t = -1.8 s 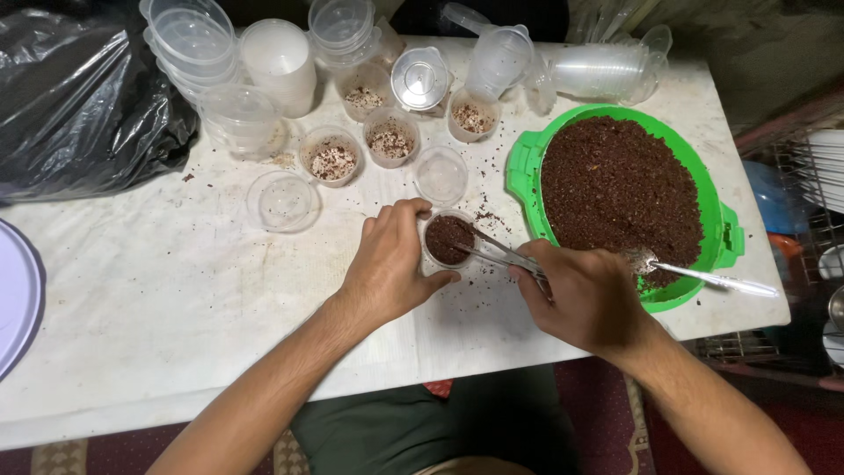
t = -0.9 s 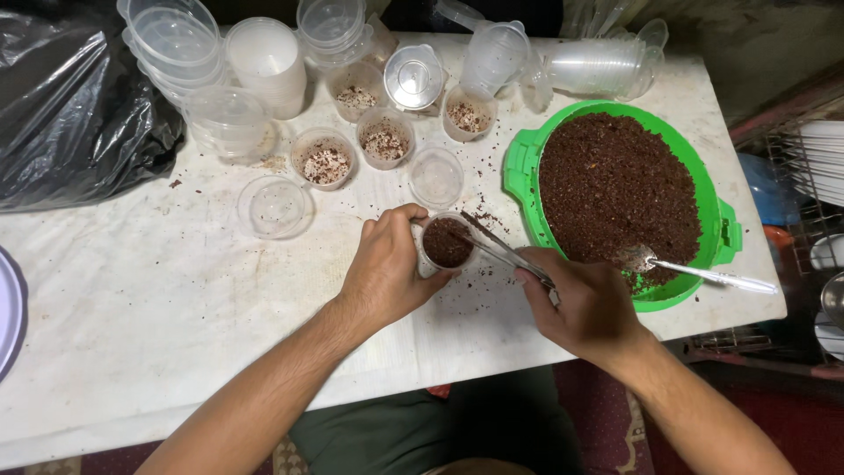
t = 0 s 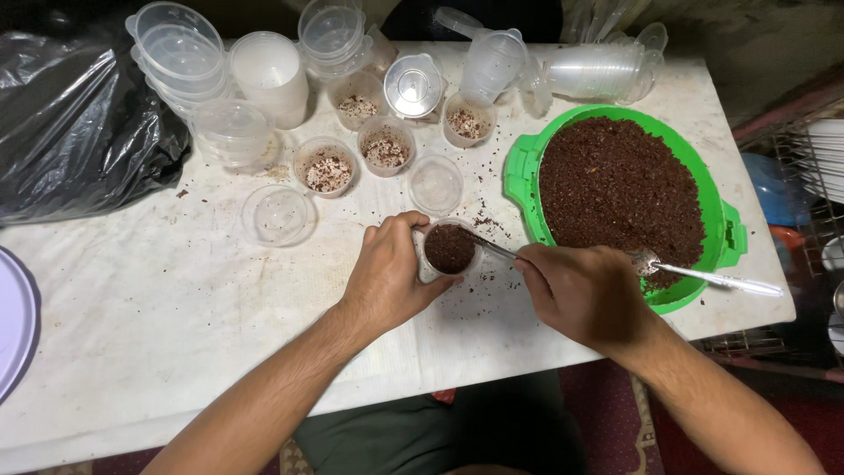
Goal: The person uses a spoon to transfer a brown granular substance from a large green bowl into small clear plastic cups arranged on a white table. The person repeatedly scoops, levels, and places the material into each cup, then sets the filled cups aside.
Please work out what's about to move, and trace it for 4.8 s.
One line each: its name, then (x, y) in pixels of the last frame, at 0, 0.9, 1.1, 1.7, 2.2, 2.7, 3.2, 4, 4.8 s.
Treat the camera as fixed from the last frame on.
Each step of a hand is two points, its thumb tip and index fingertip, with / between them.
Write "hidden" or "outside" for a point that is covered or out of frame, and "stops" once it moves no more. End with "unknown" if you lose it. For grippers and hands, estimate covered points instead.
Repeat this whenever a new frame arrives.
small metal tongs: (512, 255) (494, 251) (500, 269) (518, 258) (498, 266) (516, 251) (517, 257) (509, 250) (491, 257)
right hand: (526, 261)/(527, 264) (512, 257)/(519, 268) (517, 270)/(533, 288) (541, 256)/(564, 289) (513, 266)/(534, 287) (537, 256)/(536, 264) (538, 253)/(537, 262) (531, 248)/(544, 267) (514, 269)/(491, 253)

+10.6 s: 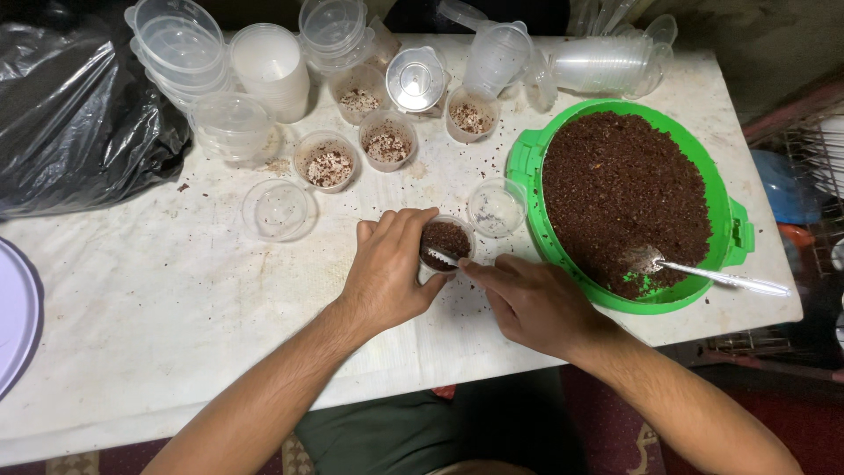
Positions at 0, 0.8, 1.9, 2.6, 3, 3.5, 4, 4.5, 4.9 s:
small metal tongs: (468, 268) (469, 270) (476, 248) (468, 245) (480, 244) (473, 247) (481, 244) (477, 250) (474, 250)
left hand: (436, 279)/(433, 215) (436, 279)/(431, 212) (432, 272)/(417, 195) (430, 270)/(420, 196) (430, 275)/(424, 196) (428, 272)/(430, 197) (444, 269)/(431, 200) (444, 272)/(438, 214) (449, 278)/(433, 213)
right hand: (492, 282)/(462, 267) (490, 286)/(462, 272) (493, 265)/(470, 248) (478, 257)/(462, 252) (497, 258)/(475, 247) (485, 260)/(464, 247) (497, 262)/(474, 247) (490, 266)/(469, 251) (489, 270)/(465, 250)

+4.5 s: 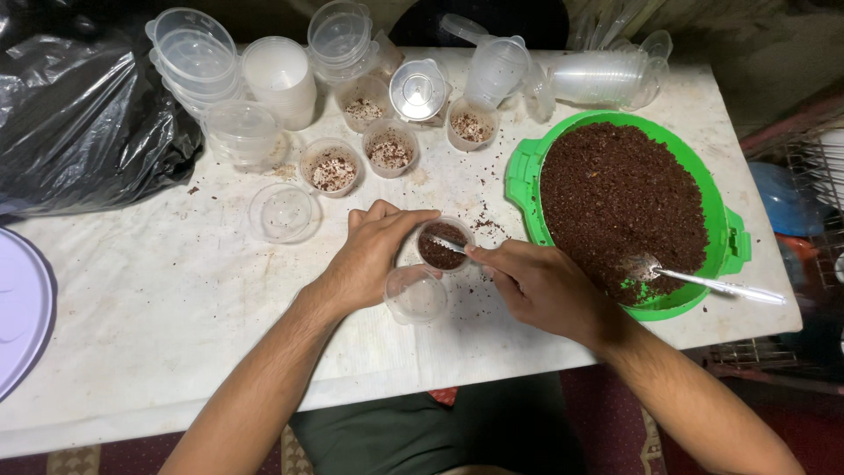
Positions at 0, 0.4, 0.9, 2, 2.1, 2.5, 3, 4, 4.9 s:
clear hinged-lid cup of brown granules: (443, 245) (444, 244) (445, 247) (447, 249) (446, 249) (446, 249) (447, 250) (447, 271) (448, 275)
small metal tongs: (476, 255) (473, 255) (474, 259) (478, 264) (476, 265) (474, 267) (478, 273) (484, 292) (491, 294)
left hand: (443, 275)/(438, 219) (448, 281)/(433, 218) (442, 278)/(438, 224) (438, 277)/(441, 223) (439, 278)/(441, 224) (438, 276)/(442, 225) (439, 275)/(441, 225) (438, 304)/(450, 244) (435, 307)/(450, 247)
right hand: (489, 270)/(468, 255) (488, 274)/(464, 255) (491, 276)/(465, 257) (496, 280)/(469, 263) (495, 280)/(469, 265) (496, 282)/(467, 269) (502, 287)/(470, 273) (511, 300)/(478, 291) (515, 298)/(489, 302)

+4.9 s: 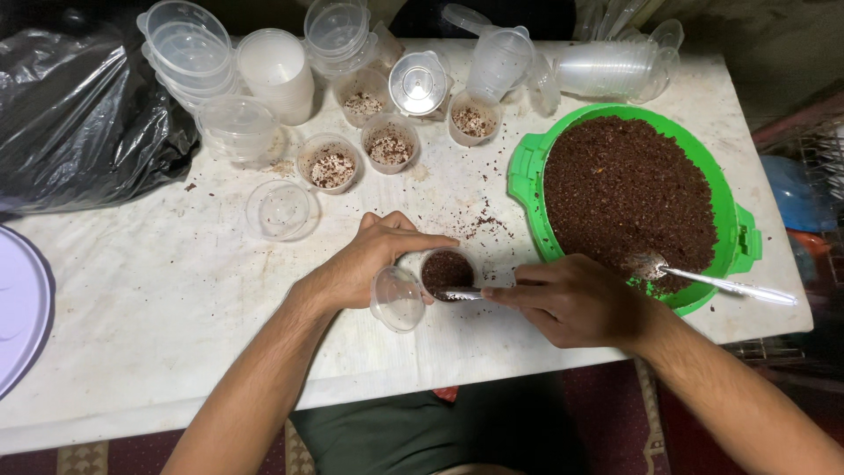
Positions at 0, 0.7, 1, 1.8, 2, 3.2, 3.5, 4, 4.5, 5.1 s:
clear hinged-lid cup of brown granules: (447, 274) (447, 274) (447, 274) (444, 254) (443, 254) (437, 242) stops
small metal tongs: (491, 294) (500, 284) (495, 283) (507, 262) (505, 263) (494, 260) (488, 260) (499, 242) (519, 247) (654, 262)
left hand: (434, 307)/(449, 246) (434, 308)/(450, 245) (437, 309)/(453, 245) (436, 288)/(439, 227) (437, 289)/(438, 228) (442, 280)/(433, 212) (438, 278)/(433, 212) (436, 284)/(432, 194) (431, 275)/(428, 192) (509, 330)/(534, 323)
right hand: (515, 299)/(489, 303) (528, 293)/(496, 290) (525, 292)/(491, 287) (529, 276)/(505, 265) (529, 274)/(500, 266) (504, 281)/(492, 254) (498, 278)/(482, 255) (518, 273)/(507, 243) (534, 278)/(522, 247) (665, 290)/(666, 252)

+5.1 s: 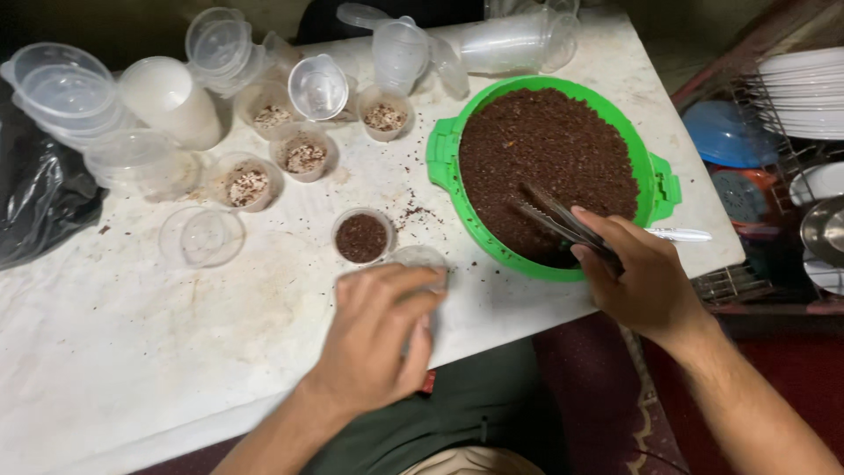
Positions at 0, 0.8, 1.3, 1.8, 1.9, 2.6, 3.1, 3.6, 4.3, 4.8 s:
small metal tongs: (567, 224) (601, 239) (580, 245) (583, 242) (576, 239) (569, 237) (576, 227) (586, 222) (441, 207) (407, 238)
left hand: (419, 316)/(437, 305) (515, 274)/(517, 281) (515, 275)/(517, 283) (517, 275)/(517, 285) (517, 276)/(518, 285) (522, 277)/(520, 286) (506, 235)/(509, 222) (476, 199)/(514, 177) (265, 182)/(308, 144) (321, 195)/(311, 180)
right hand: (580, 250)/(577, 212) (600, 259)/(593, 239) (603, 246)/(595, 260) (592, 256)/(591, 244) (581, 253)/(585, 244) (573, 240)/(570, 240) (602, 231)/(586, 239) (611, 231)/(610, 249) (467, 208)/(455, 221) (419, 243)/(419, 236)

